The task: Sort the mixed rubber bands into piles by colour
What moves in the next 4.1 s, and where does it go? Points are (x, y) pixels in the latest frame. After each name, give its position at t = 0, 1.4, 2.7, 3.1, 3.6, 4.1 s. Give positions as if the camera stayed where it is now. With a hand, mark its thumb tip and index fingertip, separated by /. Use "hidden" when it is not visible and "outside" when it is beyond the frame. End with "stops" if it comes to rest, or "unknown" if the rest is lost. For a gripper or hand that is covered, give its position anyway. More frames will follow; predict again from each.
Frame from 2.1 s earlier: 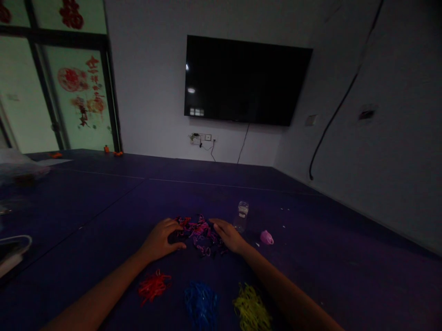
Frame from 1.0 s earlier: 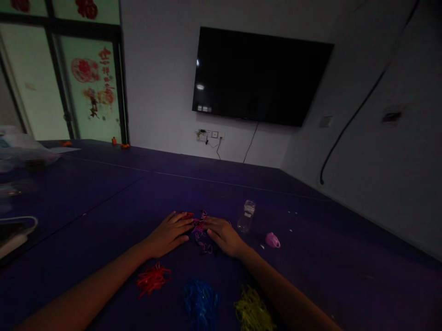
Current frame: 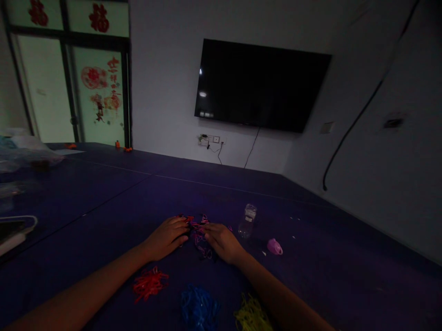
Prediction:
left hand: (188, 239)/(193, 234) (187, 240)/(190, 241) (186, 241)/(198, 235) (186, 241)/(197, 235) (181, 229)/(187, 226) (190, 250)/(201, 244)
right hand: (206, 237)/(199, 233) (205, 238)/(198, 234) (205, 241)/(196, 233) (206, 241)/(198, 232) (209, 233)/(202, 231) (209, 230)/(209, 240)

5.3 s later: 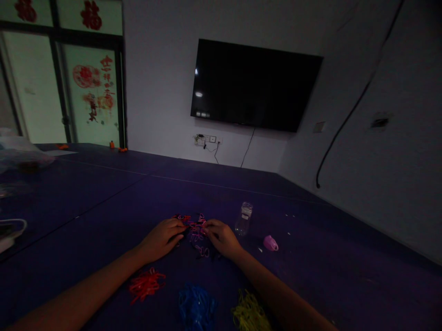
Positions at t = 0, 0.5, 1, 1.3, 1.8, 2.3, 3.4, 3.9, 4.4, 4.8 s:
tangle of mixed pink, black and red rubber bands: (195, 233) (193, 233) (192, 233) (192, 234) (190, 231) (189, 227) stops
left hand: (182, 236)/(190, 231) (180, 234)/(185, 236) (178, 234)/(185, 234) (180, 235)/(184, 236) (183, 235)/(180, 240) (181, 239)/(183, 240) (180, 241)/(186, 242) (181, 241)/(186, 243) (182, 241)/(187, 242) (181, 236)/(184, 238)
right hand: (205, 231)/(202, 237) (203, 237)/(204, 242) (203, 235)/(202, 241) (204, 235)/(200, 234) (200, 241)/(194, 236) (195, 247)/(188, 240) (193, 250)/(186, 245) (193, 252)/(185, 244) (193, 252)/(184, 243) (197, 249)/(185, 239)

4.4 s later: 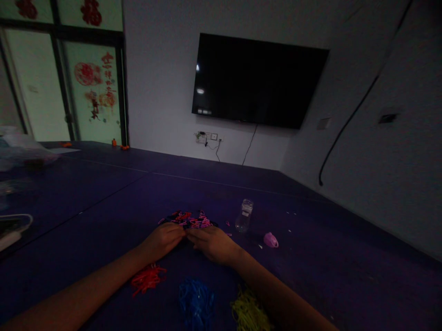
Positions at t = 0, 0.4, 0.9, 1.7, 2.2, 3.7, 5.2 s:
tangle of mixed pink, black and red rubber bands: (188, 222) (189, 221) (189, 231) stops
red rubber band: (185, 231) (185, 231) (155, 263) hidden hidden hidden hidden
left hand: (183, 237)/(188, 238) (182, 232)/(185, 234) (152, 267)/(158, 263) (176, 224)/(186, 222) (181, 221)/(187, 222) (171, 220)/(182, 221) (179, 222)/(188, 221)
right hand: (194, 248)/(185, 239) (198, 245)/(186, 235) (208, 226)/(200, 221) (202, 232)/(194, 222) (202, 223)/(195, 219) (204, 223)/(200, 225) (202, 224)/(201, 229)

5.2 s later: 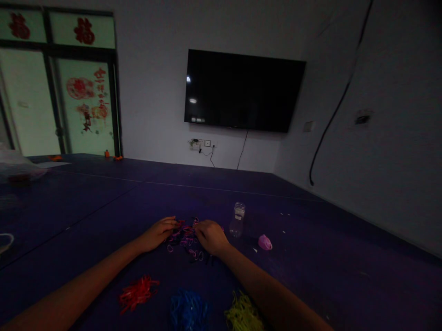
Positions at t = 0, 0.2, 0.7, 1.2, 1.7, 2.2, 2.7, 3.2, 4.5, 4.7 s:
red rubber band: (179, 224) (176, 220) (169, 221) (141, 274) hidden hidden hidden hidden hidden hidden
left hand: (173, 230)/(182, 229) (171, 224)/(178, 223) (168, 221)/(171, 221) (140, 280)/(145, 276) (167, 219)/(167, 222) (165, 232)/(172, 233) (167, 228)/(177, 224) (171, 235)/(179, 235) (177, 236)/(175, 242) (174, 232)/(170, 240)
right hand: (196, 231)/(196, 237) (196, 231)/(195, 237) (196, 230)/(195, 234) (195, 230)/(194, 234) (196, 230)/(195, 236) (196, 232)/(194, 236) (197, 235)/(189, 235) (195, 241)/(186, 241) (200, 230)/(191, 226) (204, 226)/(195, 221)

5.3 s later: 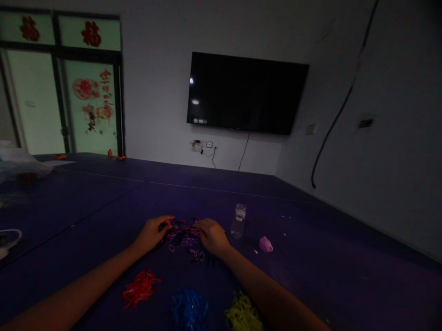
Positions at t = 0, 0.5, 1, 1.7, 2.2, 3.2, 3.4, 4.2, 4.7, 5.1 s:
small bunch of red rubber bands: (171, 224) (173, 228) (169, 227) (169, 228) (168, 227) (166, 218) (165, 211) (170, 219) (167, 215) (168, 215)
left hand: (170, 225)/(175, 222) (169, 232)/(174, 234) (167, 228)/(172, 229) (168, 229)/(171, 233) (163, 230)/(170, 231) (165, 217)/(166, 222) (166, 211)/(169, 210) (169, 219)/(171, 224) (169, 213)/(169, 219) (171, 214)/(170, 219)
right hand: (201, 232)/(191, 229) (197, 240)/(188, 240) stops

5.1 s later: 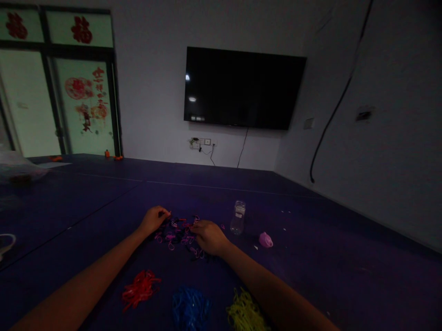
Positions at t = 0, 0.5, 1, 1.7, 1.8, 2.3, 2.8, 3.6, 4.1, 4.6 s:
small bunch of red rubber bands: (168, 214) (169, 218) (166, 204) (147, 278) (147, 277) hidden hidden hidden hidden hidden
left hand: (170, 213)/(169, 218) (170, 217)/(169, 222) (167, 205)/(166, 210) (141, 278)/(147, 280) (139, 277)/(147, 281) (174, 224)/(178, 226) (168, 230)/(177, 232) (165, 229)/(174, 232) (167, 228)/(176, 230) (169, 227)/(177, 228)

